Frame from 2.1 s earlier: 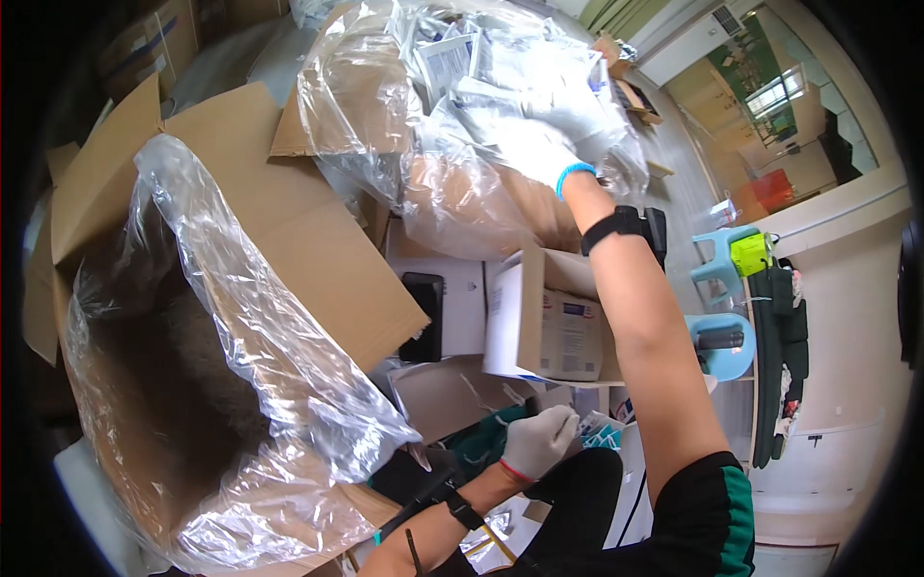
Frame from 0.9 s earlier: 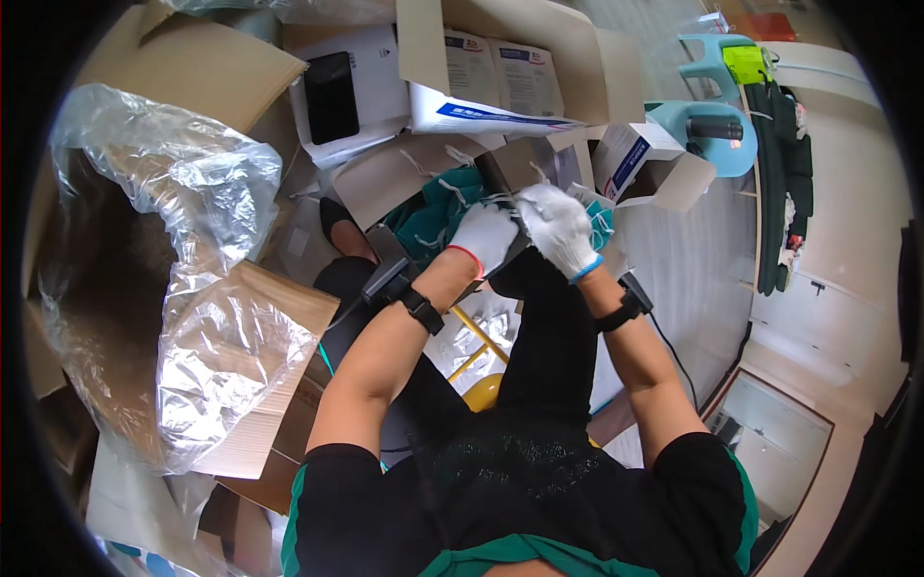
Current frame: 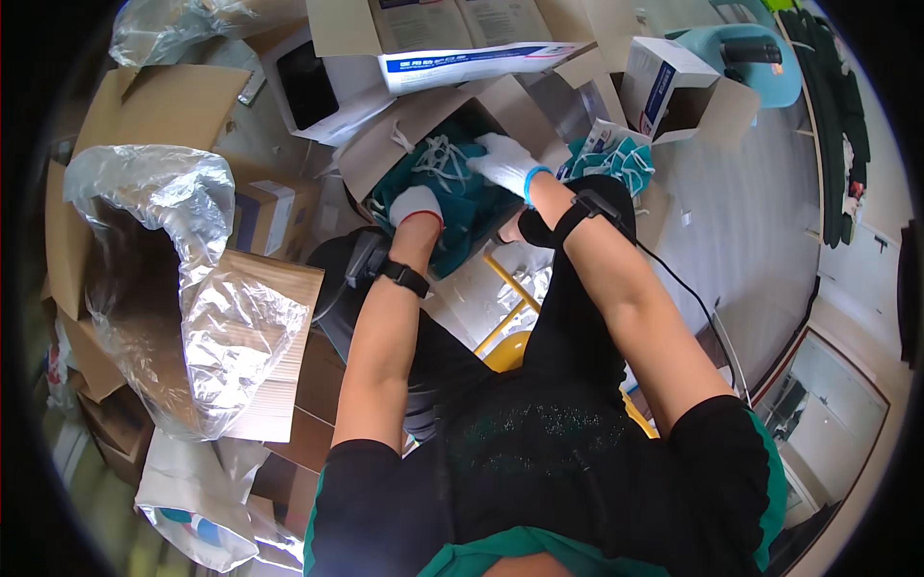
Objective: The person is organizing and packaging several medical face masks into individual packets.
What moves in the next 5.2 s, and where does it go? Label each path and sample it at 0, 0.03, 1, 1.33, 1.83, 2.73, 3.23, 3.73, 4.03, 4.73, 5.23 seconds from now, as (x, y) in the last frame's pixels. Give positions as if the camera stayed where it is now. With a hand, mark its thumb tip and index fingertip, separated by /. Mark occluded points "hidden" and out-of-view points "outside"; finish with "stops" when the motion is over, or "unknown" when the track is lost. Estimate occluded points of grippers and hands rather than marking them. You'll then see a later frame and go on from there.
black-handled scissors: hidden hidden (503, 176) (551, 225) (456, 199) (515, 119) (497, 76) (485, 78) (477, 91) (449, 287) (512, 353)
stack of white mask packets: (422, 26) (422, 26) (422, 26) (422, 26) (422, 26) (465, 32) (431, 13) (420, 1) outside (593, 263) (581, 355)
left hand: (428, 204)/(424, 204) (424, 201)/(421, 201) (434, 202)/(430, 192) (475, 202)/(457, 163) (472, 179)/(489, 184) (497, 126)/(508, 87) (468, 90)/(477, 61) (463, 87)/(471, 61) (458, 90)/(468, 67) (485, 335)/(479, 202) (558, 379)/(543, 340)
right hand: (476, 162)/(481, 143) (470, 163)/(473, 146) (504, 211)/(511, 210) (542, 221)/(534, 229) (549, 168)/(545, 171) (459, 34)/outside (437, 1)/outside outside outside (670, 209)/(661, 174) (620, 346)/(622, 323)

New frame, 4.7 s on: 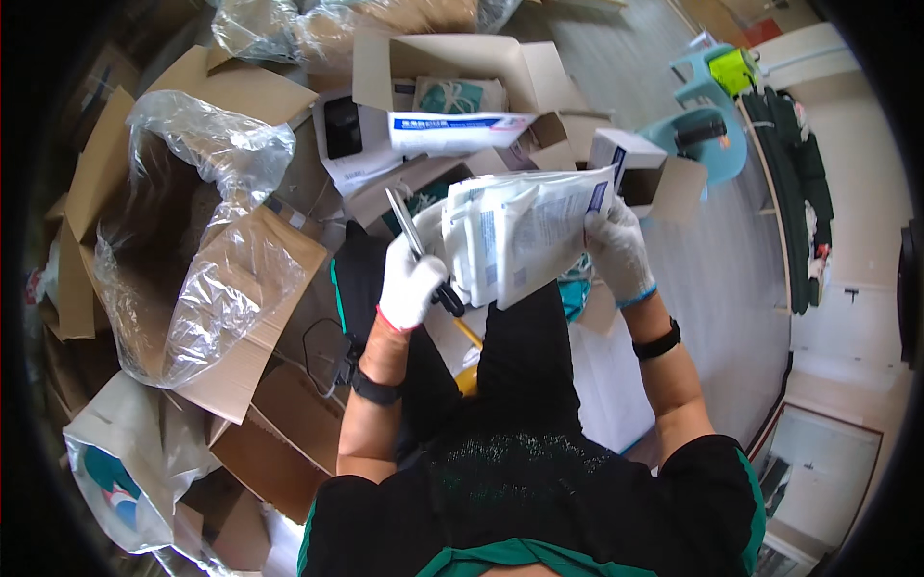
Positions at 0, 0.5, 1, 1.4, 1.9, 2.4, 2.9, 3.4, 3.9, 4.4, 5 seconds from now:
black-handled scissors: (420, 251) (468, 362) (488, 351) (495, 362) (502, 354) (513, 312) hidden hidden hidden hidden (542, 382)
stack of white mask packets: (523, 234) (530, 368) (536, 386) (538, 390) (528, 386) (524, 379) (439, 377) (409, 404) (432, 417) (438, 422) (452, 427)
left hand: (442, 267)/(448, 207) (510, 391)/(497, 354) (522, 383)/(503, 349) (522, 376)/(505, 351) (506, 387)/(485, 337) (512, 377)/(498, 345) (403, 404)/(387, 372) (372, 417)/(341, 400) (438, 431)/(421, 397) (448, 433)/(431, 405) (449, 438)/(442, 422)
right hand: (588, 216)/(581, 194) (569, 364)/(571, 350) (533, 370)/(526, 329) (505, 361)/(492, 355) (522, 327)/(514, 319) (573, 266)/(553, 268) (528, 376)/(524, 290) (457, 399)/(457, 370) (471, 407)/(467, 384) (476, 409)/(483, 397) (526, 400)/(516, 390)

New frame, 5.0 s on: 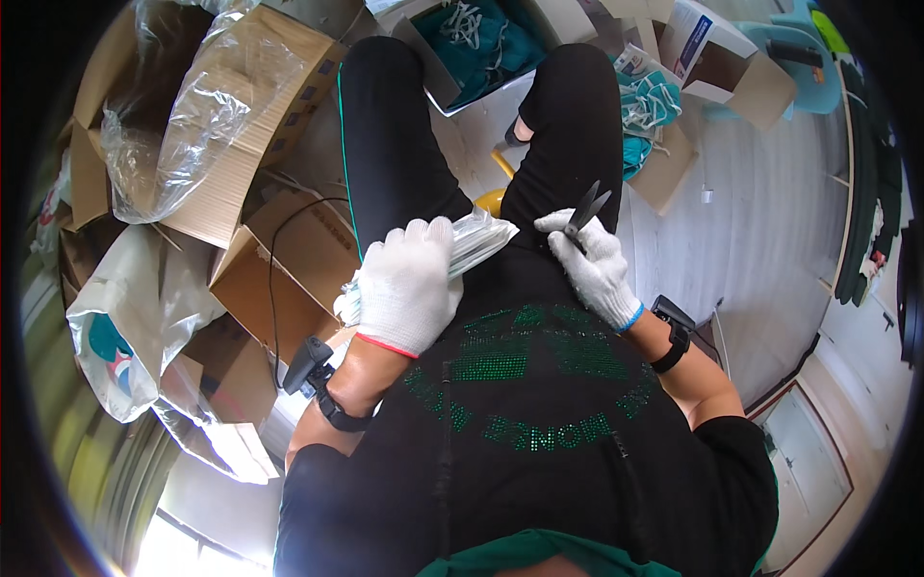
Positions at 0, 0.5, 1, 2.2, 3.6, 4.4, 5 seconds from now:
black-handled scissors: (580, 221) (539, 230) (541, 214) (455, 130) hidden hidden hidden
stack of white mask packets: (455, 251) (453, 256) (414, 217) (383, 93) (393, 63) (380, 66) (389, 134)
left hand: (450, 265)/(442, 239) (427, 283)/(426, 251) (410, 240)/(385, 241) (392, 113)/(377, 90) (367, 99)/(359, 97) (359, 103)/(352, 99) (413, 97)/(379, 81)
right hand: (556, 239)/(547, 224) (565, 263)/(529, 237) (539, 248)/(526, 214) (450, 151)/(448, 146) (511, 77)/(519, 57) (471, 70)/(463, 21) (401, 60)/(393, 59)

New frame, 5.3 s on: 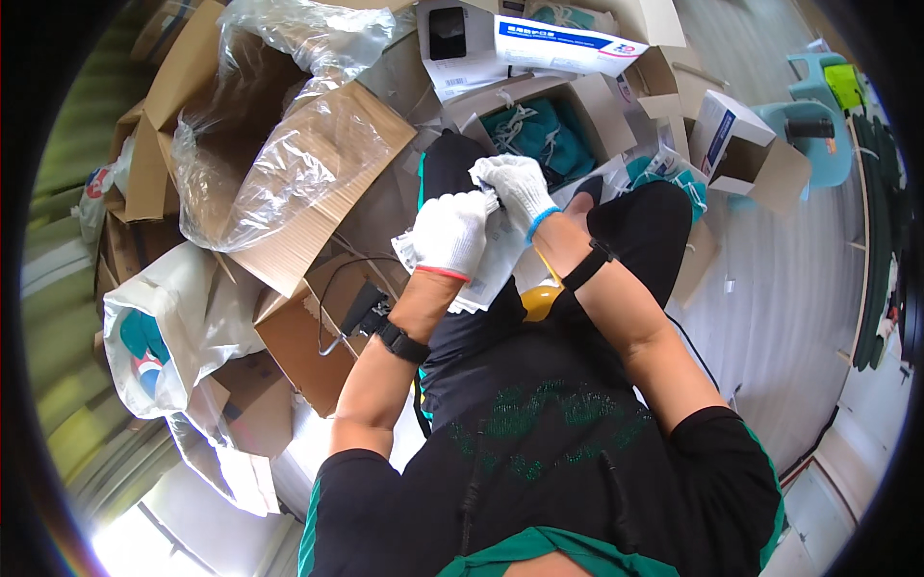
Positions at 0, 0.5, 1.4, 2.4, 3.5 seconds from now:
stack of white mask packets: (476, 252) (461, 247) (432, 253) (427, 253) (433, 267)
left hand: (481, 212)/(477, 213) (461, 208)/(437, 193) (482, 239)/(473, 242) (466, 205)/(461, 220) (440, 212)/(426, 191)
right hand: (478, 165)/(477, 172) (464, 168)/(466, 173) (462, 189)/(456, 179) (454, 186)/(453, 180) (447, 171)/(455, 174)

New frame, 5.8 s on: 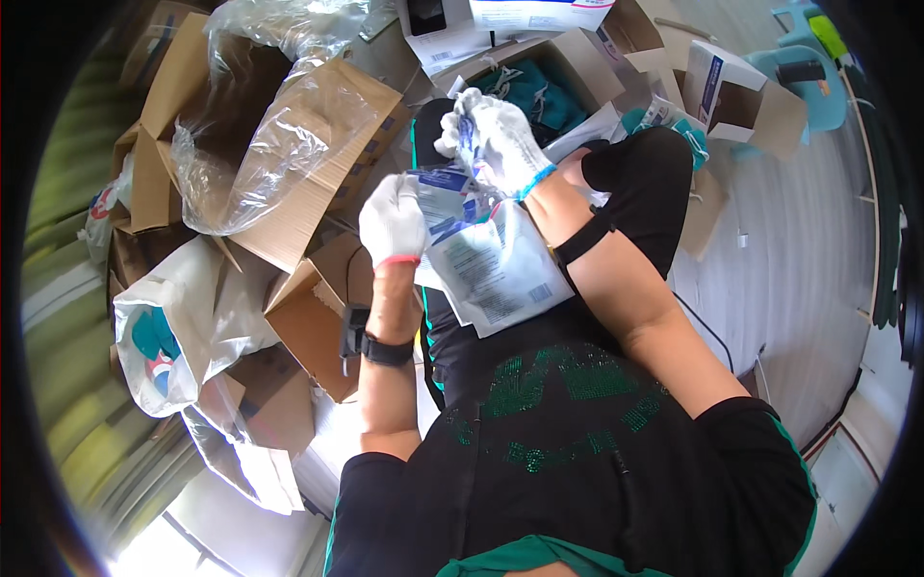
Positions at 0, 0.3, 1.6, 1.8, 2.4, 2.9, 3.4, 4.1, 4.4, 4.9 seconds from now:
stack of white mask packets: (484, 257) (478, 273) (510, 261) (496, 253) (522, 130) (542, 105) (543, 112) (555, 92) (549, 83) (560, 103)
left hand: (413, 178)/(413, 187) (423, 159)/(423, 186) (505, 246)/(470, 193) (485, 242)/(470, 211) (500, 95)/(481, 110) (515, 142)/(532, 98) (525, 142)/(531, 122) (525, 100)/(531, 97) (515, 91)/(522, 86) (533, 120)/(546, 93)
right hand: (467, 94)/(460, 107) (450, 138)/(449, 142) (559, 138)/(537, 145) (562, 180)/(519, 196) (565, 125)/(551, 109) (576, 105)/(582, 91) (547, 116)/(566, 92) (573, 76)/(575, 72) (575, 58)/(581, 60) (586, 89)/(589, 85)

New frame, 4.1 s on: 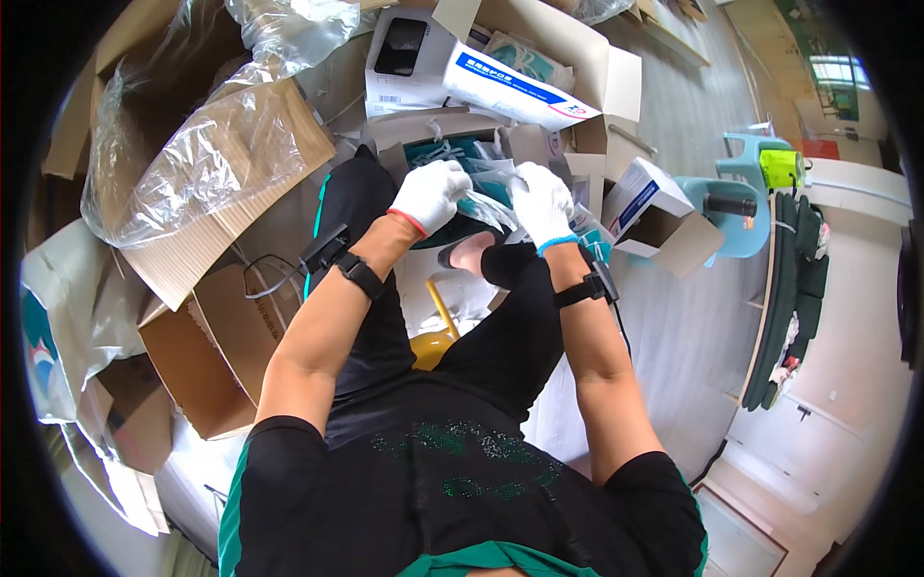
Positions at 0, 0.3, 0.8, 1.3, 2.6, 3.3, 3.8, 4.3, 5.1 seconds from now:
stack of white mask packets: (491, 190) (490, 182) (492, 205) (492, 216) (499, 204) (492, 218) (495, 194) (491, 193) (529, 224)
left hand: (458, 191)/(465, 189) (453, 179)/(462, 175) (459, 215)/(482, 191) (477, 213)/(481, 204) (478, 205)/(480, 196) (487, 196)/(482, 188) (459, 152)/(459, 143) (435, 140)/(434, 136) (476, 183)/(481, 168)
right hand: (514, 179)/(518, 174) (528, 168)/(531, 170) (523, 197)/(527, 194) (509, 211)/(510, 202) (527, 191)/(531, 192) (494, 209)/(498, 192) (522, 189)/(527, 180) (534, 190)/(539, 186) (606, 233)/(597, 227)

